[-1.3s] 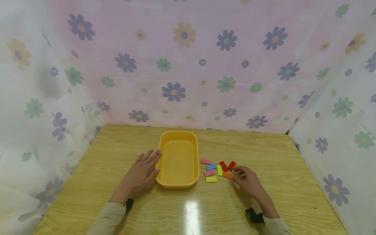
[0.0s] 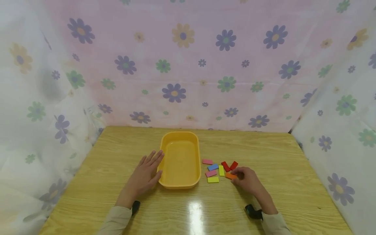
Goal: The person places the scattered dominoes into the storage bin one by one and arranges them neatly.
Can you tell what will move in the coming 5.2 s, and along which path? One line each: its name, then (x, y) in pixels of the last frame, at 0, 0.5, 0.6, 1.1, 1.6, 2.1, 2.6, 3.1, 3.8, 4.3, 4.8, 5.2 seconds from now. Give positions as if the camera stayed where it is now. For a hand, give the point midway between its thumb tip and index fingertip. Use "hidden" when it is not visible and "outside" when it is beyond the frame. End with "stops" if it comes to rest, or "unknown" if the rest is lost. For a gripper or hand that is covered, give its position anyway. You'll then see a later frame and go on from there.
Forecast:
orange domino: (230, 176) (230, 172) (230, 170) (224, 168) (218, 165) (213, 164) (206, 162) (195, 154) (183, 143) (177, 139) (175, 140) (174, 146)
right hand: (228, 178) (228, 173) (227, 172) (220, 170) (215, 165) (212, 164) (206, 161) (195, 151) (184, 139) (177, 136) (174, 138) (173, 142)

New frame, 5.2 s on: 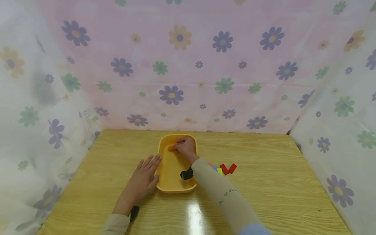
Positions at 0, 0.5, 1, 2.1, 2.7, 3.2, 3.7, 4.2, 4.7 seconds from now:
right hand: (171, 145) (172, 147) (172, 147) (173, 149) (171, 138) (192, 141) (214, 154) (225, 163) (229, 166)

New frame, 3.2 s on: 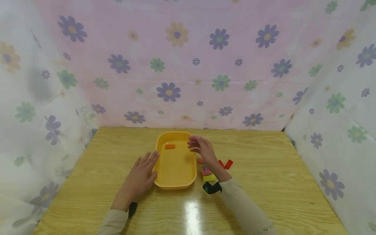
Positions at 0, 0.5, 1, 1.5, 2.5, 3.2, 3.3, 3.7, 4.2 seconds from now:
right hand: (189, 138) (211, 150) (221, 160) (226, 162) (227, 164) (227, 165) (228, 165) (229, 167) (225, 166)

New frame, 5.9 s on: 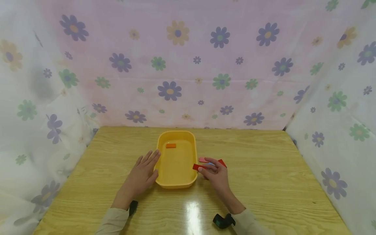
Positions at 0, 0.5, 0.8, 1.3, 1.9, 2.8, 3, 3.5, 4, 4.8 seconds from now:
red domino: (198, 167) (186, 161) (182, 155) (176, 144) (171, 141) (171, 151) stops
right hand: (198, 163) (186, 157) (183, 151) (177, 141) (170, 138) (170, 146) stops

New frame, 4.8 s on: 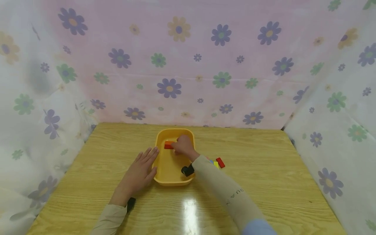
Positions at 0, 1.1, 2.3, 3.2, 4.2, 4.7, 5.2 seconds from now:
right hand: (170, 147) (207, 148) (219, 159) (217, 162) (217, 161) (218, 159) (221, 157)

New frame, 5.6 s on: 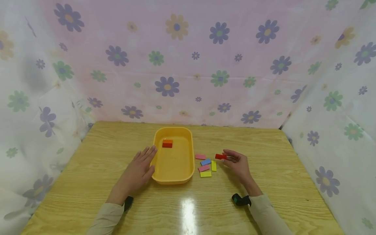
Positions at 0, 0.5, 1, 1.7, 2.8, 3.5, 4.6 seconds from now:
red domino: (220, 157) (216, 156) (203, 156) (183, 151) (165, 139) (167, 151) (166, 148)
right hand: (219, 156) (216, 154) (205, 154) (185, 147) (164, 135) (168, 146) (167, 147)

